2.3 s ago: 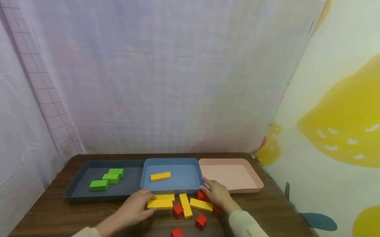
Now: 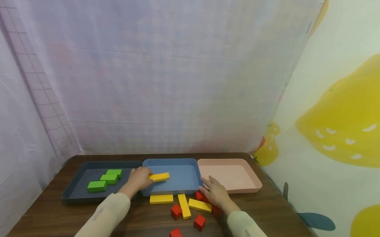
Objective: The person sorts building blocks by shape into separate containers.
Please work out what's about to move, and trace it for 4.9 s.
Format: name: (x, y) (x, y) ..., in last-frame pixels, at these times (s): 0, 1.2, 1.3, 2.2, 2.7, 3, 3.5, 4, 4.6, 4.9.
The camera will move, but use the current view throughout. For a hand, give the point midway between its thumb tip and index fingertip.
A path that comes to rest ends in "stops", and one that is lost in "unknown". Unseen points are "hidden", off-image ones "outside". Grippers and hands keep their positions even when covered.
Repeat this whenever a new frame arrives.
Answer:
long yellow block: (161, 199) (161, 199) (161, 199) (161, 199) (161, 199) (161, 200) (160, 201) (159, 204) stops
left hand: (160, 177) (164, 177) (165, 180) (160, 200) (162, 204) (163, 204) (163, 204) (161, 205) stops

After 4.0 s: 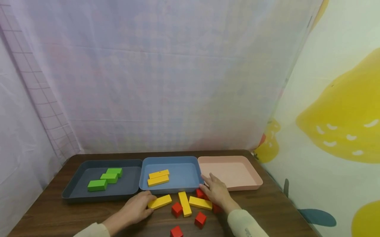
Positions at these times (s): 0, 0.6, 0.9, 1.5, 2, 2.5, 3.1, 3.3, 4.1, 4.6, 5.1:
long yellow block: (160, 202) (159, 204) (159, 202) (159, 190) (158, 187) (158, 182) (158, 176) (159, 175) (169, 179) (174, 173) (176, 175)
left hand: (162, 203) (160, 203) (160, 201) (161, 190) (160, 186) (160, 183) (159, 176) (161, 176) (171, 177) (175, 174) (176, 174)

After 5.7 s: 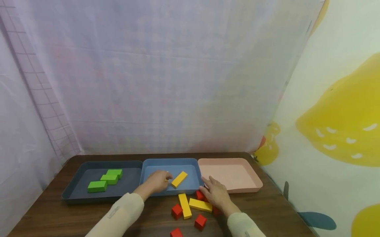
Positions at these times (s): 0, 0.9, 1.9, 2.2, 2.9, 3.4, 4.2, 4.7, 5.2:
long yellow block: (185, 206) (186, 207) (187, 213) (188, 215) (187, 215) (183, 202) (173, 180) (176, 177) (176, 184)
red cube: (177, 211) (177, 211) (178, 212) (178, 213) (173, 216) (170, 219) stops
left hand: (177, 179) (192, 198) (192, 209) (191, 210) (188, 211) (186, 199) (178, 180) (180, 181) (177, 185)

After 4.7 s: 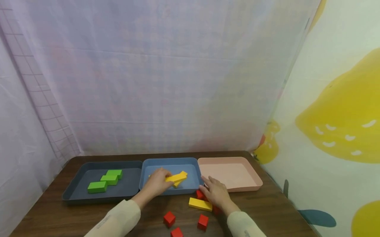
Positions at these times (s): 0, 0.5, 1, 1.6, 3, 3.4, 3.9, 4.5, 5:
long yellow block: (179, 181) (179, 181) (179, 181) (178, 174) (176, 168) stops
left hand: (180, 180) (177, 185) (177, 185) (176, 181) (187, 176) (197, 189) (201, 201) (201, 205) (199, 205)

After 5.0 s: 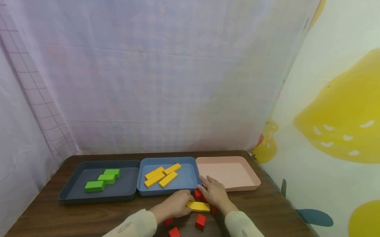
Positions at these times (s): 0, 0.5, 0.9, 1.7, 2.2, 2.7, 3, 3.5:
long yellow block: (198, 207) (192, 202) (189, 192) (179, 174) (179, 171) (179, 167) (186, 175) (186, 175)
left hand: (197, 204) (192, 199) (189, 191) (181, 174) (179, 173) (182, 172) (182, 170) (174, 165)

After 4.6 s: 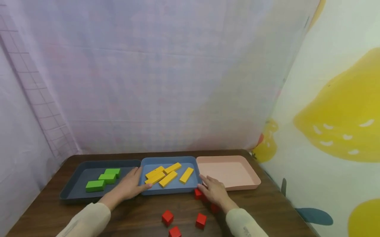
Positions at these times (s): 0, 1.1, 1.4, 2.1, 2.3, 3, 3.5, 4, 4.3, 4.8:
red cube: (215, 207) (215, 207) (215, 207) (214, 211) (214, 212) (213, 211) (215, 192) (224, 171) (223, 169) (218, 168)
right hand: (204, 179) (217, 190) (221, 202) (218, 208) (217, 209) (216, 207) (218, 189) (226, 169) (227, 166) (222, 166)

